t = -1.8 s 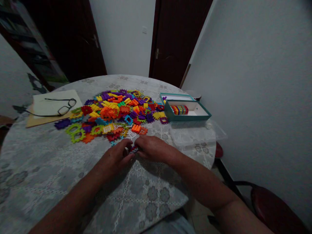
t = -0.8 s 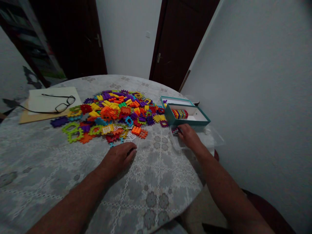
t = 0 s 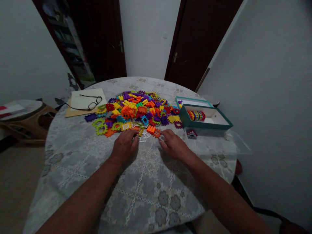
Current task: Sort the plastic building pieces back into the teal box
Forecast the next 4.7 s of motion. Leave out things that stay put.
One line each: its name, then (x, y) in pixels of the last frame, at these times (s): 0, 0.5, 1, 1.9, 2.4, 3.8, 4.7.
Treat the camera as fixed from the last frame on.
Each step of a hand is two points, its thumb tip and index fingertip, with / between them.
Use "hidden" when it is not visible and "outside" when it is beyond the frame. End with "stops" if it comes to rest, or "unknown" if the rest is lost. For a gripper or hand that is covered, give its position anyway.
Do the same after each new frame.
orange ridged block: (151, 130) (151, 131) (147, 133) (183, 101) (190, 102) stops
yellow gear piece: hidden hidden hidden hidden hidden (126, 129) (153, 130)
left hand: (137, 136)/(139, 135) (137, 137)/(139, 136) (142, 141)/(145, 139) (140, 142)/(143, 142) (140, 141)/(142, 141) (126, 132)/(128, 132) (154, 133)/(152, 135)
right hand: (161, 142)/(158, 134) (151, 136)/(154, 130) (147, 139)/(148, 131) (184, 102)/(183, 101) (167, 122)/(164, 121) (155, 137)/(154, 131) (155, 136)/(156, 126)

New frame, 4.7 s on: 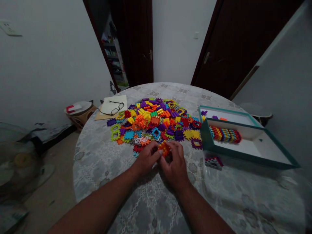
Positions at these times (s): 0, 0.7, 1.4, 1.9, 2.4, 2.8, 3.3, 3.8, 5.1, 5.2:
orange gear piece: (164, 149) (161, 151) (155, 150) (151, 139) (159, 140) (158, 139) hidden hidden hidden hidden
yellow gear piece: (161, 148) (158, 148) (155, 149) (157, 144) (158, 140) (157, 138) (154, 137) hidden hidden hidden
blue square-holed gear piece: (156, 133) (156, 133) (156, 133) (160, 136) (165, 139) (164, 140) (158, 142) (154, 147) (156, 143) (156, 143)
left hand: (162, 151)/(160, 153) (162, 151)/(162, 151) (142, 155)/(157, 148) (153, 139)/(152, 137) (162, 147)/(161, 135) (161, 145)/(160, 134) (157, 141)/(160, 138) (156, 138)/(158, 141) (156, 136)/(157, 139) (155, 136)/(157, 139)
right hand: (163, 154)/(165, 143) (163, 159)/(164, 143) (155, 145)/(154, 141) (170, 139)/(173, 136) (163, 142)/(166, 136) (163, 141)/(166, 133) (160, 147)/(157, 139) (162, 147)/(157, 143) (173, 139)/(176, 133) (170, 140)/(173, 133)

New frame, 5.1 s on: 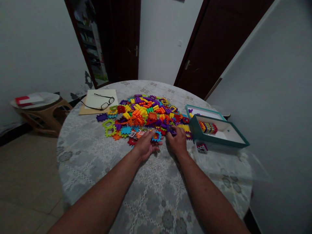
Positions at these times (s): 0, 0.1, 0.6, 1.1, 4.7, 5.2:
blue square-holed gear piece: (156, 136) (157, 136) (155, 134) (164, 139) hidden hidden
dark purple gear piece: (172, 131) (172, 131) (154, 131) (163, 137) hidden hidden
left hand: (157, 129)/(157, 133) (156, 129)/(157, 133) (159, 135)/(158, 131) (161, 143)/(163, 136) (162, 147)/(164, 144) (162, 145)/(164, 143)
right hand: (170, 132)/(171, 127) (168, 133)/(170, 126) (159, 140)/(158, 130) (168, 143)/(164, 136) (227, 112)/(225, 114) (171, 133)/(172, 125)

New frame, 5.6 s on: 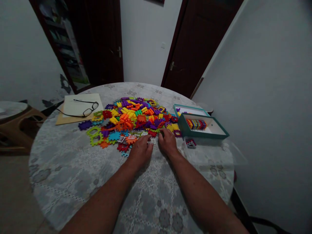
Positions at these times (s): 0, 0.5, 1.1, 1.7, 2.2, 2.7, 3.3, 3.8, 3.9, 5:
yellow ring gear piece: hidden hidden hidden (162, 133) (160, 134) (152, 138) (151, 139) (149, 141) (150, 142) hidden
magenta square-holed gear piece: (177, 134) (177, 134) hidden hidden hidden hidden (158, 134) (153, 139) (153, 139) (145, 138)
left hand: (152, 144)/(154, 137) (150, 137)/(150, 141) (148, 138)/(147, 132) (147, 138)/(146, 132) (147, 139)/(147, 133) (147, 139)/(150, 132) (150, 139)/(150, 132) (150, 138)/(151, 134) (150, 137)/(153, 134) (146, 134)/(146, 132)
right hand: (161, 133)/(159, 131) (158, 133)/(157, 128) (170, 138)/(169, 135) (163, 133)/(162, 128) (164, 133)/(163, 129) (157, 137)/(153, 134) (159, 135)/(155, 132) (157, 138)/(152, 134) (157, 138)/(151, 135) (166, 130)/(164, 130)

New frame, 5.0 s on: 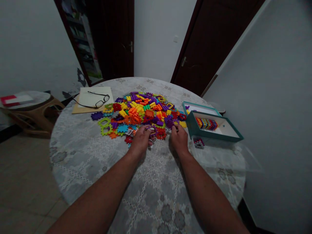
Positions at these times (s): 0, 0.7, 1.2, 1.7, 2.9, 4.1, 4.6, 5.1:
purple gear piece: (175, 125) (176, 125) (168, 128) (168, 127) (153, 133) (226, 121) (220, 125) hidden
left hand: (152, 129)/(153, 126) (152, 130)/(153, 127) (152, 130)/(154, 127) (154, 131)/(154, 127) (155, 128)/(154, 125) (157, 130)/(160, 131) (159, 133)/(161, 134) (159, 132)/(161, 134)
right hand: (173, 127)/(171, 126) (173, 127)/(172, 126) (169, 132)/(164, 128) (172, 132)/(166, 123) (157, 137)/(151, 125) (221, 115)/(225, 116) (212, 116)/(214, 116) (214, 117)/(216, 117)

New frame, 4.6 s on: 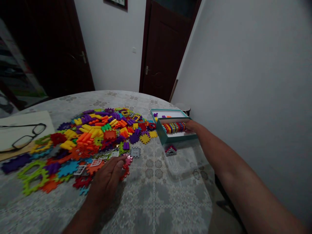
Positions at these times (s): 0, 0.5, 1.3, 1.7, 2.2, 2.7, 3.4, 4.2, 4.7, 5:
red ring gear piece: (125, 171) (125, 171) (125, 171) (123, 173) (123, 169) (127, 163) (120, 164) (117, 168) hidden hidden
red solid gear piece: (128, 159) (128, 159) (128, 159) (128, 159) (125, 164) (129, 159) (122, 159) (120, 163) (111, 159) (109, 156)
gray square-holed gear piece: (136, 152) (136, 152) (136, 152) (136, 152) hidden hidden hidden (127, 160) (113, 156) (110, 154)
left hand: (122, 161)/(128, 159) (121, 160)/(127, 159) (111, 161)/(118, 156) (116, 165)/(122, 161) (121, 167)/(125, 165) (108, 158)/(107, 154) (117, 161)/(120, 152) (119, 160)/(121, 155) (109, 157)/(108, 148) (106, 157)/(103, 148)
right hand: (178, 120)/(180, 119) (180, 121)/(181, 120) (145, 156)/(140, 154) (127, 174)/(128, 165) (132, 169)/(126, 161) (128, 164)/(129, 155) (129, 161)/(129, 152) (128, 167)/(125, 155) (134, 157)/(131, 144) (129, 154)/(123, 144)

